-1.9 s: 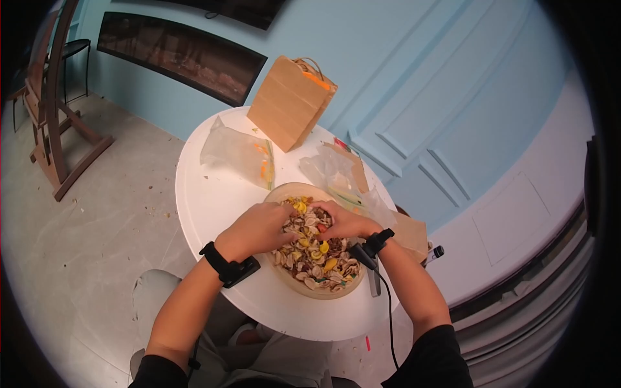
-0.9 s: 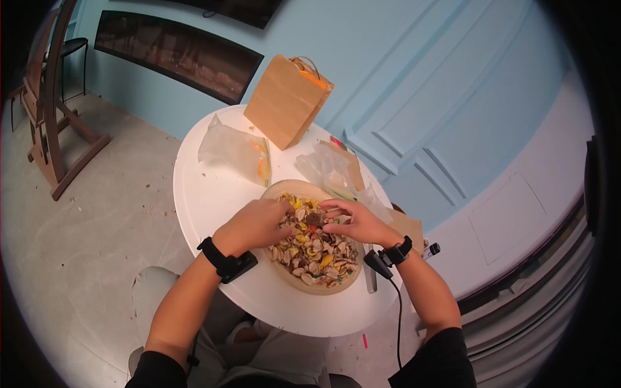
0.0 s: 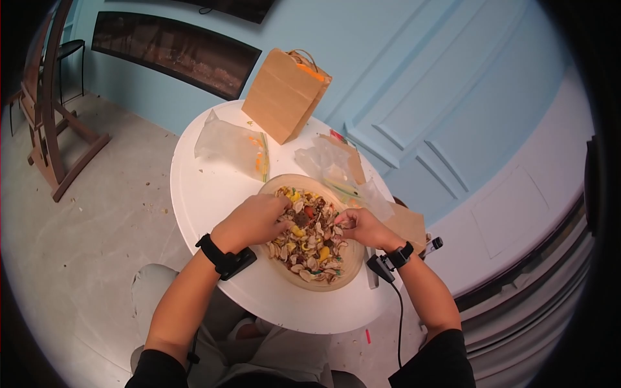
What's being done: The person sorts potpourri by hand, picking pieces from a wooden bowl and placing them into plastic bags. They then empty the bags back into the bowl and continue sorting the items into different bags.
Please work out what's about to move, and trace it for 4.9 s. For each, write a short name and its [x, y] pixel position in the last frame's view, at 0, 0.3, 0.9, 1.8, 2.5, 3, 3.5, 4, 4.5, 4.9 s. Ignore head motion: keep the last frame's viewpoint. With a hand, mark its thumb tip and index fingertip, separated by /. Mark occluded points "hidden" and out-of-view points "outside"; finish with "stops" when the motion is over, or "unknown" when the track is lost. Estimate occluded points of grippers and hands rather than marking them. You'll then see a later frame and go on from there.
left hand: [289, 225]/[285, 211] [285, 219]/[286, 206] [276, 211]/[282, 203] [272, 214]/[280, 206] [276, 218]/[283, 204] [276, 217]/[280, 208] [277, 219]/[279, 205] [274, 225]/[278, 210] [240, 231]/[239, 223] [241, 234]/[239, 227]
right hand: [336, 239]/[336, 227] [339, 228]/[337, 213] [296, 255]/[287, 242] [321, 236]/[325, 209] [328, 243]/[336, 217] [323, 248]/[324, 209] [327, 234]/[329, 203] [348, 254]/[352, 233] [341, 266]/[346, 238] [351, 261]/[349, 238]

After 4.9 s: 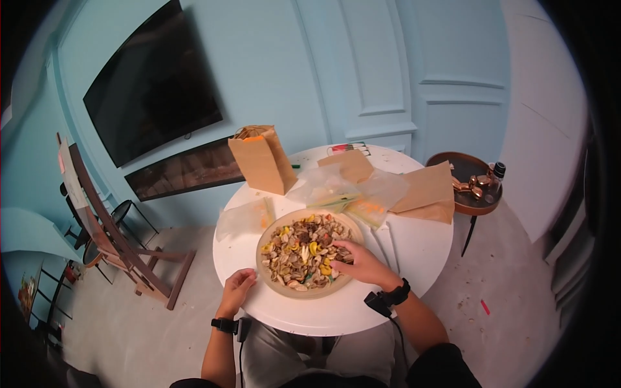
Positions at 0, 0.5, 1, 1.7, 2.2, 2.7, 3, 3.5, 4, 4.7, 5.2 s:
clear zip plastic bag: [246, 218] [246, 218] [246, 218] [246, 218] [246, 218] [247, 217] [242, 217] [227, 240] [228, 246] stops
dried potpourri pieces: [306, 253] [306, 253] [306, 253] [306, 253] [306, 253] [306, 253] [306, 253] [306, 253] [306, 253] [310, 235] [276, 220]
left hand: [253, 275]/[254, 271] [253, 274]/[253, 266] [267, 245]/[264, 239] [275, 233]/[275, 231] [276, 220]/[255, 224] [260, 233]/[257, 237] [239, 235]/[237, 233] [232, 257]/[220, 241] [249, 266]/[231, 246] [260, 254]/[244, 236] [273, 243]/[250, 222]
right hand: [332, 265]/[333, 245] [334, 262]/[334, 243] [343, 241]/[342, 231] [327, 236]/[327, 225] [326, 238]/[327, 227] [324, 243]/[325, 228] [324, 242]/[324, 229] [318, 251]/[324, 225] [305, 267]/[289, 237] [304, 245]/[298, 227] [260, 221]/[261, 209]

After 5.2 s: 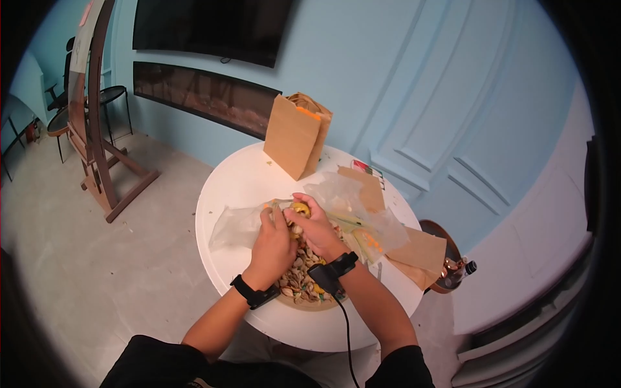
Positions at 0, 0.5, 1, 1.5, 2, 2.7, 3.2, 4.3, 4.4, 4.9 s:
clear zip plastic bag: [243, 224] [249, 216] [270, 212] [266, 218] [249, 221] [245, 201] [245, 208] [235, 213] [240, 210] [247, 194]
dried potpourri pieces: [300, 215] [302, 262] [302, 262] [316, 249] [295, 221] [301, 258] [304, 254] [300, 262] stops
left hand: [289, 240]/[277, 207] [272, 224]/[256, 189] [267, 232]/[253, 196] [274, 242]/[262, 205] [282, 244]/[270, 206] [251, 219]/[236, 186] [255, 227]/[240, 194] [273, 230]/[260, 193] [266, 223]/[254, 188] [254, 210]/[242, 179]
right hand: [289, 211]/[291, 196] [303, 219]/[301, 205] [308, 289]/[316, 245] [315, 262]/[317, 245] [291, 202]/[286, 203] [293, 257]/[298, 234] [301, 267]/[299, 239] [291, 198]/[286, 197] [302, 199]/[296, 198] [281, 251]/[286, 225]

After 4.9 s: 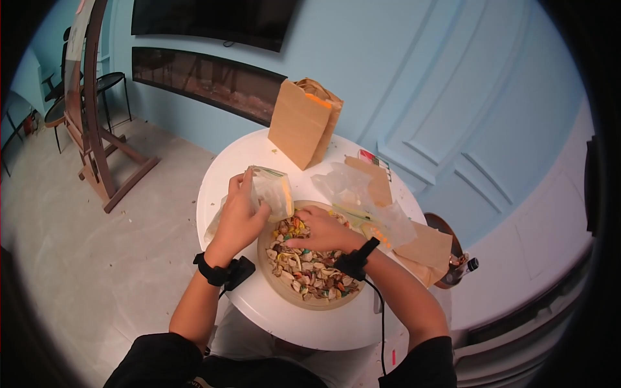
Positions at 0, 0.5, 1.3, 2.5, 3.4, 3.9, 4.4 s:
clear zip plastic bag: [264, 196] [254, 205] [250, 212] [265, 204] [257, 208] [245, 211] [253, 188]
dried potpourri pieces: [310, 258] [307, 252] [319, 200] [313, 258] [323, 221] [285, 206] [310, 254]
left hand: [262, 205]/[248, 170] [273, 221]/[260, 184] [279, 230]/[271, 193] [270, 217]/[254, 185] [272, 226]/[259, 187] [281, 228]/[263, 187] [246, 198]/[233, 163]
right hand: [289, 247]/[294, 218] [288, 254]/[289, 230] [308, 199]/[309, 191] [317, 288]/[326, 235] [318, 230]/[314, 215] [273, 189]/[275, 185] [333, 253]/[342, 236]

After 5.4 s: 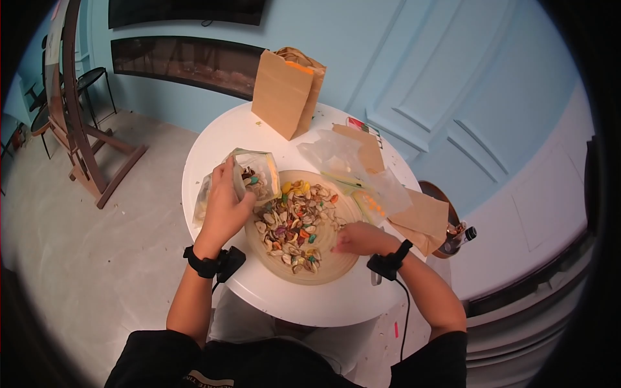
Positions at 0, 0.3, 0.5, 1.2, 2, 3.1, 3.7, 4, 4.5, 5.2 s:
clear zip plastic bag: [247, 180] [244, 181] [247, 181] [241, 183] [235, 185] [242, 178] [220, 151] [230, 166] [242, 172] [246, 173]
dried potpourri pieces: [297, 225] [297, 225] [297, 225] [290, 220] [291, 179] [291, 224] [291, 224] [291, 224] [302, 224] [298, 215]
left hand: [247, 194]/[231, 160] [240, 196]/[227, 158] [245, 196]/[231, 159] [242, 199]/[227, 162] [251, 205]/[235, 165] [245, 188]/[228, 155] [199, 137]/[197, 117] [211, 151]/[208, 132] [226, 167]/[216, 144] [233, 186]/[224, 157]
right hand: [335, 252]/[342, 246] [320, 244]/[335, 219] [299, 262]/[311, 225] [288, 235]/[285, 204] [285, 187]/[282, 179] [272, 165]/[275, 172] [248, 124]/[252, 143] [265, 138]/[266, 159] [281, 231]/[281, 212] [291, 224]/[289, 207]

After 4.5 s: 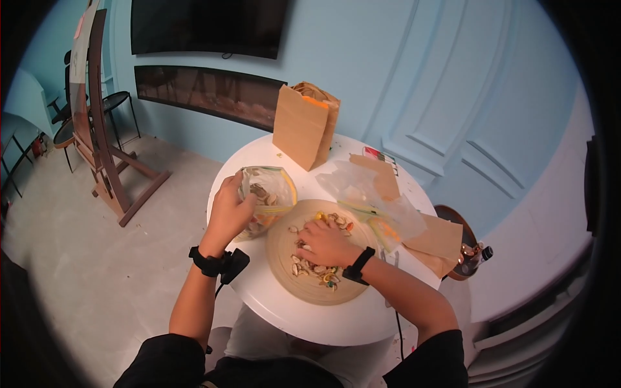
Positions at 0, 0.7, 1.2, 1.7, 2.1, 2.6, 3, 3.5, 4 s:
clear zip plastic bag: [264, 200] [268, 201] [273, 203] [260, 200] [260, 202] [252, 199] [220, 194] [238, 195] [246, 200]
dried potpourri pieces: [319, 249] [316, 241] [332, 203] [289, 178] [321, 254] stops
left hand: [250, 195]/[241, 174] [256, 212]/[248, 186] [264, 217]/[256, 184] [264, 212]/[253, 183] [269, 212]/[259, 183] [235, 194]/[227, 172] [204, 187]/[199, 160] [220, 200]/[216, 172] [225, 213]/[222, 176]
right hand: [299, 254]/[300, 237] [309, 249]/[308, 233] [318, 211]/[319, 202] [268, 182]/[276, 169] [274, 201]/[279, 182] [331, 230]/[333, 229] [308, 219]/[311, 217] [271, 200]/[270, 192] [277, 187]/[276, 186]

